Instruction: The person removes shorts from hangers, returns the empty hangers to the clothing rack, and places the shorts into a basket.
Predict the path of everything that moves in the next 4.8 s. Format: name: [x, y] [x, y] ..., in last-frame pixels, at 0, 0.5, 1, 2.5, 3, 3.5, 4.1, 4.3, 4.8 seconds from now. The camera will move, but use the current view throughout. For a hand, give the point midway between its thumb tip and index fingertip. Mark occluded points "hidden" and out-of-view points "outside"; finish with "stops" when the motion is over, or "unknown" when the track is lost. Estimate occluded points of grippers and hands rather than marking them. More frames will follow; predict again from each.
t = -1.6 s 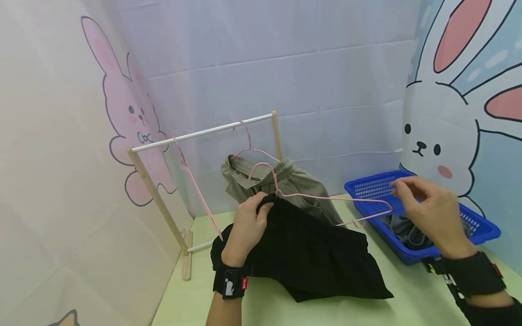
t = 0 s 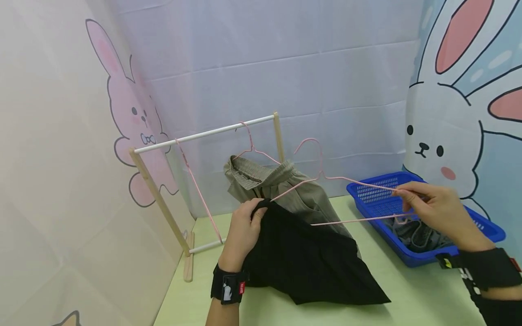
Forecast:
black shorts: [303, 258] [302, 260] [301, 260] [299, 275] [300, 275] [297, 274] stops
pink wire hanger: [325, 199] [363, 192] [376, 176] [281, 149] [236, 150] [229, 158] [235, 172] stops
left hand: [266, 205] [262, 211] [265, 213] [332, 274] [333, 277] [333, 270] stops
right hand: [396, 193] [444, 188] [457, 183] [347, 161] [287, 155] [273, 161] [271, 174] [272, 179] [269, 188]

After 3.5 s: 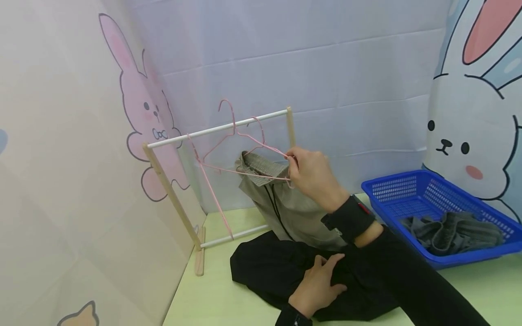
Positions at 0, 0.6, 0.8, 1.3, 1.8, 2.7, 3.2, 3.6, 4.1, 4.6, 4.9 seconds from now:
black shorts: [308, 273] [307, 273] [307, 273] [305, 274] [306, 274] [311, 275] [308, 276] [311, 277] [318, 285] [327, 292] [339, 291]
pink wire hanger: [241, 154] [246, 169] stops
left hand: [346, 271] [346, 271] [346, 271] [344, 271] [344, 271] [319, 270] [279, 262] [282, 273] [303, 282] [331, 288] [345, 286]
right hand: [286, 158] [284, 172] [285, 176] [281, 186] [284, 185] [330, 271] [328, 289] [330, 289] [326, 289] [328, 289] [340, 287]

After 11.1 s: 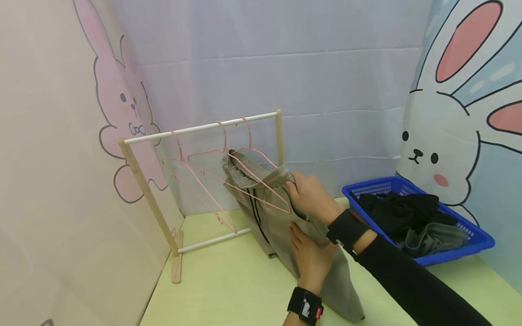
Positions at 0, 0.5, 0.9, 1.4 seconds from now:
khaki drawstring shorts: [290, 223] [291, 226] [293, 220] [309, 219]
pink wire hanger: [254, 159] [254, 159] [259, 152] [278, 146]
left hand: [312, 229] [308, 230] [311, 227] [332, 230]
right hand: [290, 186] [291, 183] [299, 176] [322, 173]

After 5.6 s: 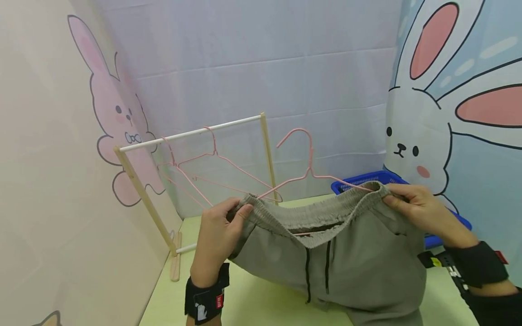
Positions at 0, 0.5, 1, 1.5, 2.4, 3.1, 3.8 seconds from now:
khaki drawstring shorts: [343, 255] [339, 262] [325, 271] [320, 273] [310, 271] [310, 275] [303, 278]
pink wire hanger: [311, 196] [307, 201] [301, 205] [294, 208] [288, 209] [288, 207] [292, 210]
left hand: [250, 209] [270, 209] [286, 204] [286, 199] [275, 201] [279, 202] [285, 203]
right hand: [381, 200] [378, 205] [366, 206] [356, 208] [386, 219] [382, 241] [393, 182]

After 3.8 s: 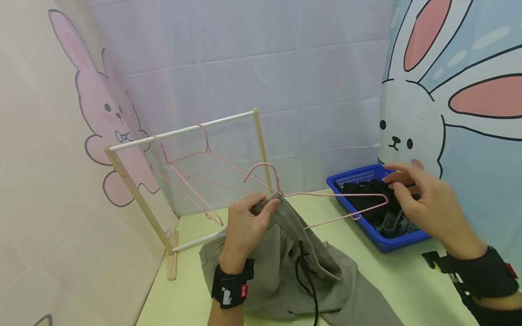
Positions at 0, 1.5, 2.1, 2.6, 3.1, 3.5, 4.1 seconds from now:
pink wire hanger: [285, 206] [286, 208] [306, 204] [342, 194] [377, 189] [386, 189] [365, 152]
left hand: [278, 200] [279, 203] [273, 202] [265, 205] [260, 207] [261, 209] [274, 218]
right hand: [386, 177] [311, 202] [331, 190] [368, 178] [408, 174] [419, 175] [399, 146]

